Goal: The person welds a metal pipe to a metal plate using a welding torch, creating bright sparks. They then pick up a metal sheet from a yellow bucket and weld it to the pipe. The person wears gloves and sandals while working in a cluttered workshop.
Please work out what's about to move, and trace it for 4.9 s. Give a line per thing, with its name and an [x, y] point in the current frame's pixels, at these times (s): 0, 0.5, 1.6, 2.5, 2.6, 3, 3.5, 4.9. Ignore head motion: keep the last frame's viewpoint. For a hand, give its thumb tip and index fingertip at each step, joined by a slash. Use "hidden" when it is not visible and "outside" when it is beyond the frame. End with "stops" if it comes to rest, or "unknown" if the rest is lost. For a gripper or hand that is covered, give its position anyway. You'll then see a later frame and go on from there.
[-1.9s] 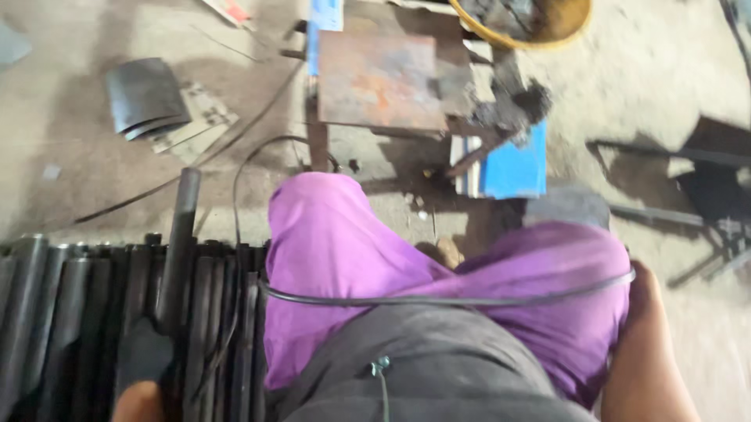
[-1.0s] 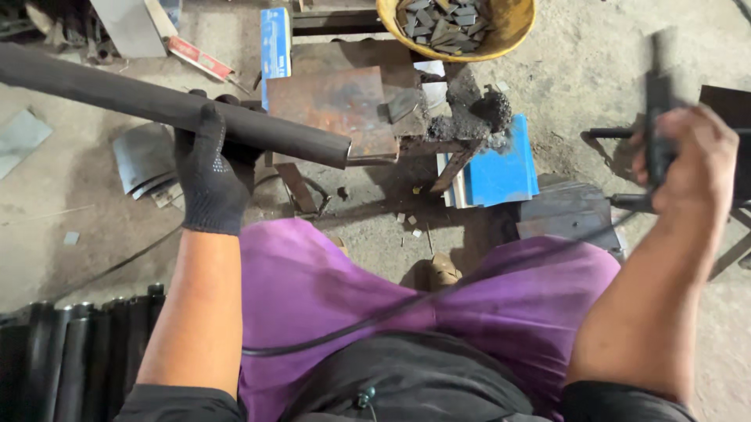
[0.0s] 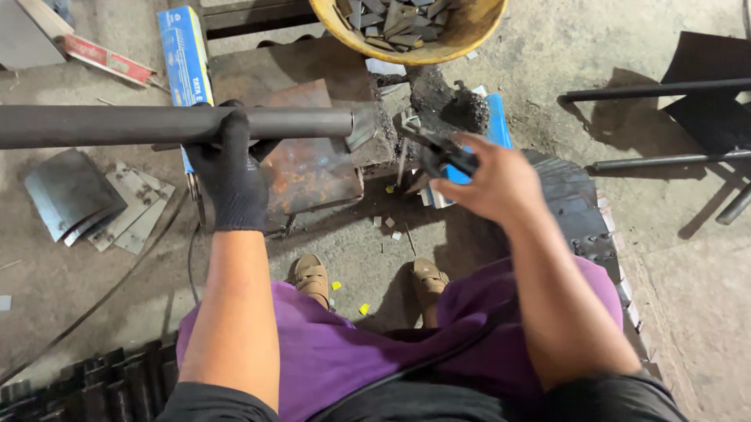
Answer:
dark steel pipe: [170, 125] [211, 123] [227, 129] [228, 133] [228, 133] [225, 134] [232, 131] [229, 124]
welding electrode holder with cable: [444, 152] [500, 143] [464, 141] [461, 142] [462, 142] [459, 148] [450, 149] [448, 147]
left hand: [242, 116]/[208, 103] [282, 125]/[236, 109] [291, 127]/[242, 115] [290, 128]/[239, 118] [290, 128]/[240, 118] [288, 129]/[238, 121] [287, 128]/[242, 113] [292, 122]/[243, 116]
right hand: [439, 185]/[463, 131] [468, 179]/[492, 141] [439, 167]/[460, 127] [438, 168]/[459, 128] [438, 170]/[460, 129] [428, 178]/[457, 124] [421, 185]/[446, 125] [422, 180]/[445, 142]

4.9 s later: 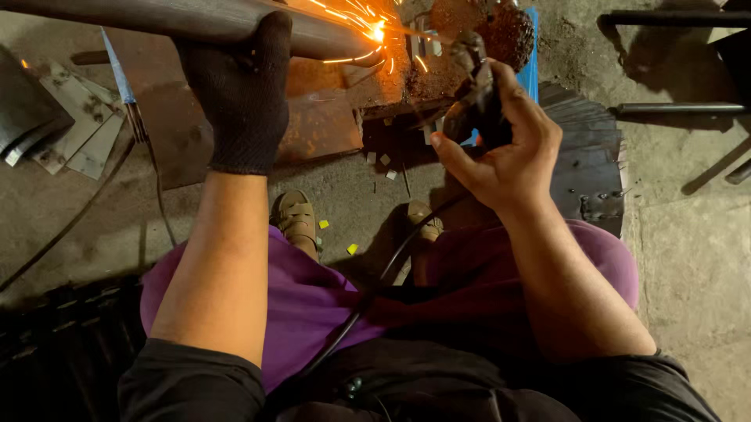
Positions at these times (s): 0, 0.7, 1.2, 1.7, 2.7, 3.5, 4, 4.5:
dark steel pipe: [199, 16] [204, 22] [206, 24] [201, 18] [209, 28] [211, 19] [231, 21] [234, 19]
welding electrode holder with cable: [481, 96] [476, 99] [478, 102] [477, 99] [475, 104] [450, 149] [423, 159] [423, 156]
left hand: [285, 26]/[220, 7] [282, 27]/outside [281, 30]/outside [286, 25]/[224, 0] [282, 31]/[225, 11] [250, 21]/outside [263, 9]/outside [265, 11]/outside
right hand: [438, 133]/[479, 88] [437, 137]/[480, 63] [437, 140]/[483, 69] [440, 136]/[476, 74] [440, 143]/[481, 68] [419, 189]/[455, 112] [403, 195]/[418, 130] [402, 181]/[415, 130]

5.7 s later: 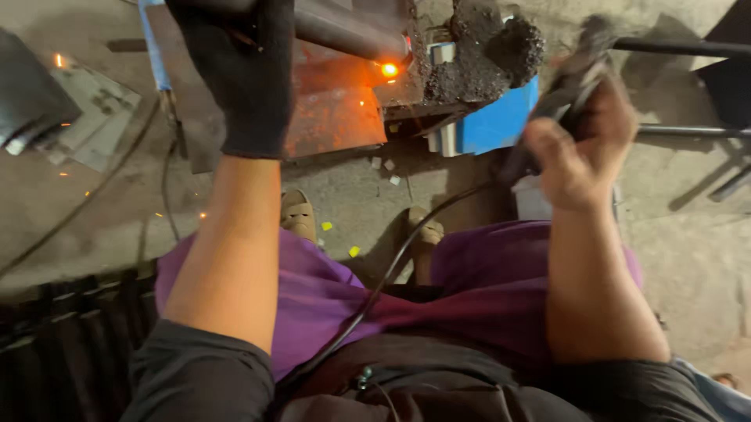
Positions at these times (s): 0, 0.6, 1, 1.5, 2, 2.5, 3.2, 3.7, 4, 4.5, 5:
dark steel pipe: [246, 6] [190, 19] [369, 1] outside outside outside outside outside outside outside [532, 83]
welding electrode holder with cable: [566, 100] [525, 105] [494, 119] [453, 123] [434, 123] [430, 125] [422, 139] [717, 105] [682, 247] hidden hidden
rusty metal plate: [293, 84] [258, 86] [201, 7] outside outside [400, 1] outside [414, 9] outside [523, 35] [503, 200]
left hand: outside outside [393, 24]/[381, 2] outside outside outside outside outside outside outside [500, 127]/[500, 98]
right hand: [529, 128]/[546, 85] [477, 135]/[527, 76] [457, 145]/[504, 90] [420, 152]/[466, 93] [406, 147]/[447, 89] [401, 151]/[443, 92] [398, 161]/[434, 103] outside/[736, 76] [713, 254]/[673, 237] [579, 291]/[561, 285] [643, 257]/[641, 261]

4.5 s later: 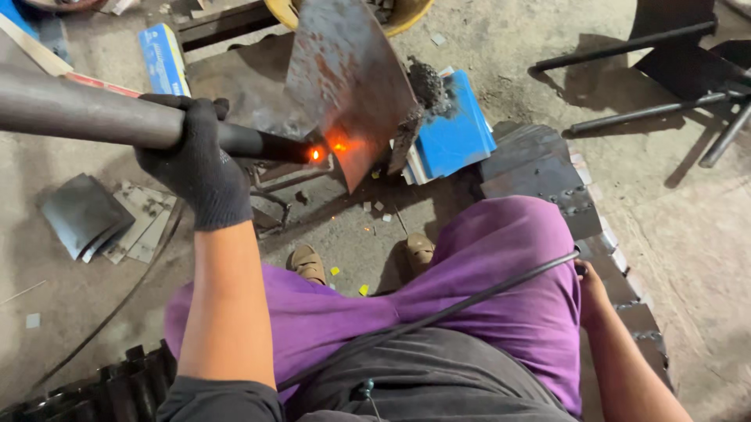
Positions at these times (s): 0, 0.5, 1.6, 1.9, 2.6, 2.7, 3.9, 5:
dark steel pipe: [158, 127] [365, 112] [375, 217] [361, 235] [355, 230] [354, 226] stops
rusty metal plate: [349, 84] [380, 198] [336, 189] [330, 195] [332, 195] [332, 198] [343, 213] [343, 213]
left hand: [202, 103]/[179, 101] [362, 148]/[348, 130] [370, 214]/[376, 205] [365, 232]/[370, 237] [354, 228]/[358, 221] [353, 237]/[347, 228] [387, 267]/[385, 276] [388, 243]/[385, 257]
right hand: [578, 258]/[561, 259] [586, 202]/[589, 207] [528, 226]/[533, 221] [529, 216]/[532, 210] [512, 203]/[514, 197] [502, 204]/[504, 197] [482, 211]/[483, 206] [502, 218]/[501, 213]

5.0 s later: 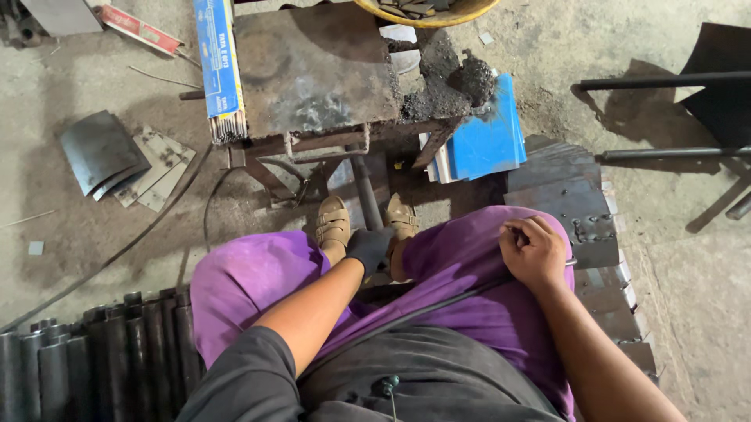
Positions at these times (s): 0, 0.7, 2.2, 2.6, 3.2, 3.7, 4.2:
left hand: [393, 230]/[386, 243] [394, 222]/[392, 234] [397, 276]/[417, 268] [399, 271]/[421, 257] [368, 235]/[356, 206] [280, 211]/[236, 213] [297, 223]/[265, 205]

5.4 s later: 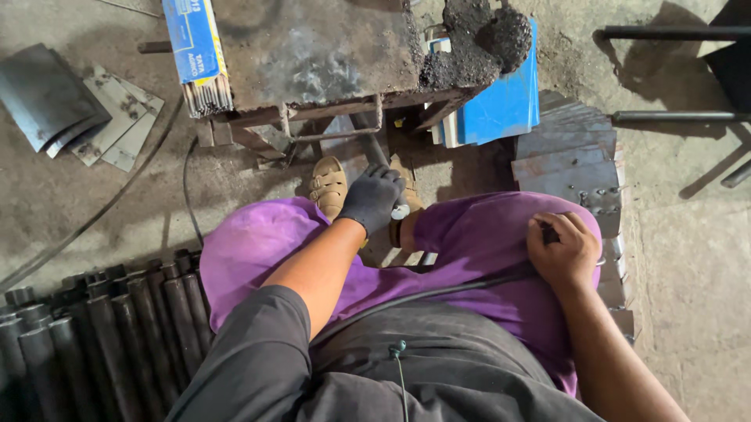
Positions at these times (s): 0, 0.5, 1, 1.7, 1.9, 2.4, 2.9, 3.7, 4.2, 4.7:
dark steel pipe: [378, 162] [378, 169] [378, 169] [354, 176] [357, 166] [354, 244] [361, 260] hidden hidden hidden
rusty metal plate: [352, 147] [366, 154] [366, 154] [355, 169] [378, 183] [447, 291] [409, 244] [335, 153] [335, 153] [346, 96]
left hand: [394, 197]/[398, 188] [353, 202]/[365, 157] [319, 172]/[294, 125] [362, 176]/[373, 169] [362, 181]/[368, 157] [412, 141]/[341, 118] unknown
right hand: [535, 221]/[540, 216] [538, 225]/[542, 221] [543, 226]/[547, 221] [541, 262]/[548, 258] [544, 266]/[550, 263] [545, 265]/[550, 264] [545, 267]/[551, 264] [536, 203]/[544, 188] outside outside

